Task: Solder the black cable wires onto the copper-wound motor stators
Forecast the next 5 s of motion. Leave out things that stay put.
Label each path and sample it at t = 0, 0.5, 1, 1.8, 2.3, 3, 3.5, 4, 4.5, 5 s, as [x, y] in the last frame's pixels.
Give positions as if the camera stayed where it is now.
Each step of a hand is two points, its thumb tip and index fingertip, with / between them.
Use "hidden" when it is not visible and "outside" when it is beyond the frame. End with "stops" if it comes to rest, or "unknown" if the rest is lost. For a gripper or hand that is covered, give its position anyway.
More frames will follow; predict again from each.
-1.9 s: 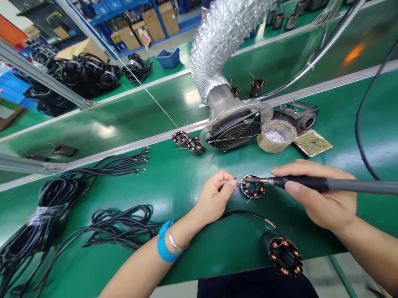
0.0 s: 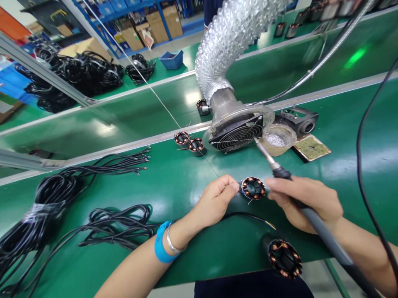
soldering iron: [306, 211] [317, 222] [314, 222] [318, 220] [321, 222] [312, 209] [280, 203] [317, 224] [319, 224] [266, 206]
thin silver solder wire: [162, 103] [164, 97] [163, 97] [163, 97] [160, 98] [162, 98] [163, 93] [160, 93] [161, 96] [163, 91]
left hand: [239, 182]/[234, 194] [241, 182]/[236, 191] [241, 183]/[236, 192] [240, 182]/[236, 191] [239, 182]/[234, 191] [240, 183]/[235, 192] [246, 190]/[238, 198] [244, 187]/[234, 195] [243, 184]/[232, 195] [242, 191]/[239, 198]
right hand: [273, 190]/[266, 185] [286, 206]/[273, 199] [287, 209]/[273, 205] [291, 206]/[277, 201] [290, 205]/[279, 197] [283, 193]/[286, 177] [254, 189]/[250, 190] [287, 205]/[269, 195] [287, 206]/[271, 196] [249, 192]/[233, 188]

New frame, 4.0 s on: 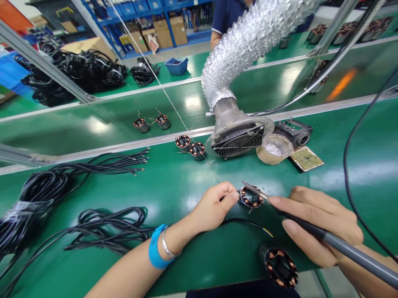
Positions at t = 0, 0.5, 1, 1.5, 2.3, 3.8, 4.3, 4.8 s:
soldering iron: [314, 231] [316, 232] [265, 213] [265, 208] [313, 213] [319, 224] [274, 212] [275, 214]
thin silver solder wire: [168, 98] [168, 101] [171, 96] [172, 98] [173, 103] [175, 103] [171, 101] [167, 101]
right hand: [285, 212]/[269, 202] [285, 213]/[271, 203] [249, 198]/[234, 194] [251, 195]/[237, 188] [290, 207]/[278, 199] [294, 210]/[290, 196] [252, 198]/[246, 200] [254, 202]/[246, 201]

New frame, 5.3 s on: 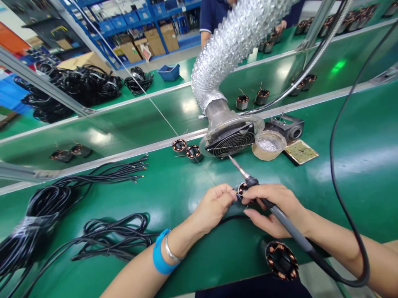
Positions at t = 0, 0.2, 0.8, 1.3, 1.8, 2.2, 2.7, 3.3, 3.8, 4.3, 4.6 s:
soldering iron: [271, 207] [266, 194] [314, 213] [308, 221] [306, 237] [314, 232] [320, 192] [282, 202] [268, 201] [265, 200] [261, 199]
coiled black cables: [116, 236] [118, 235] [121, 234] [122, 234] [123, 234] [123, 233] [122, 233] [123, 233] [120, 233] [124, 230] [126, 229]
thin silver solder wire: [157, 108] [158, 116] [158, 118] [162, 122] [164, 123] [164, 124] [161, 121] [160, 120] [155, 118] [153, 119] [163, 115]
right hand: [248, 203]/[244, 197] [246, 190]/[245, 189] [286, 203]/[273, 184] [286, 213]/[273, 205] [285, 224]/[270, 217] [289, 221]/[277, 214] [293, 181]/[291, 167] [255, 192]/[255, 193] [249, 193]/[243, 194] [247, 192]/[242, 190] [247, 192]/[237, 191]

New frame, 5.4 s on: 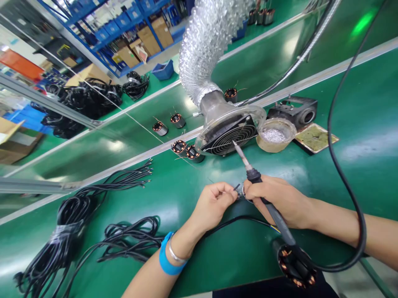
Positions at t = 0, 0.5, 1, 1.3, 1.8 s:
thin silver solder wire: [149, 132] [149, 131] [148, 134] [145, 126] [112, 148]
left hand: [241, 191]/[233, 200] [242, 192]/[234, 202] [248, 190]/[245, 201] [239, 187]/[236, 198] [239, 193]/[241, 201]

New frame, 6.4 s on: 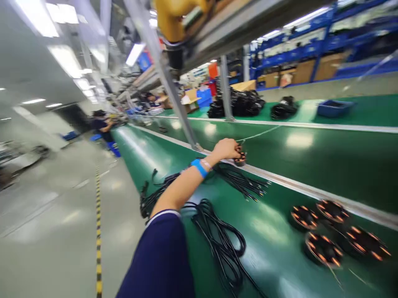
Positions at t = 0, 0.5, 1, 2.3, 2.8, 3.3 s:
coiled black cables: [219, 240] [219, 240] [229, 249] [220, 247] [239, 167] [255, 101]
copper-wound motor stator: [239, 155] [298, 242] [323, 264] stops
left hand: [239, 157]/[234, 155] [296, 239]/[281, 230] [225, 260]/[229, 218] [210, 249]/[218, 227] unknown

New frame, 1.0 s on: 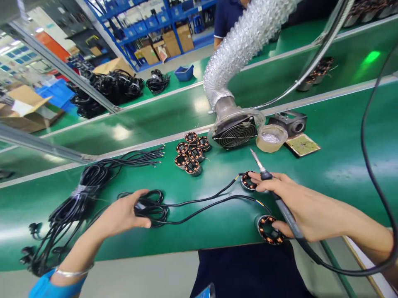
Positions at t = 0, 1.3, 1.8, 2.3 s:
soldering iron: [279, 199] [265, 203] [217, 178] [165, 99]
copper-wound motor stator: [249, 181] [248, 180] [207, 169] hidden
copper-wound motor stator: [271, 230] [268, 226] [216, 188] hidden
coiled black cables: [149, 209] [145, 215] [119, 151] [92, 85]
left hand: [153, 217]/[149, 192] [143, 224]/[147, 205] unknown
right hand: [275, 215]/[258, 191] [269, 214]/[249, 194] [218, 179]/[198, 175] [155, 108]/[157, 100]

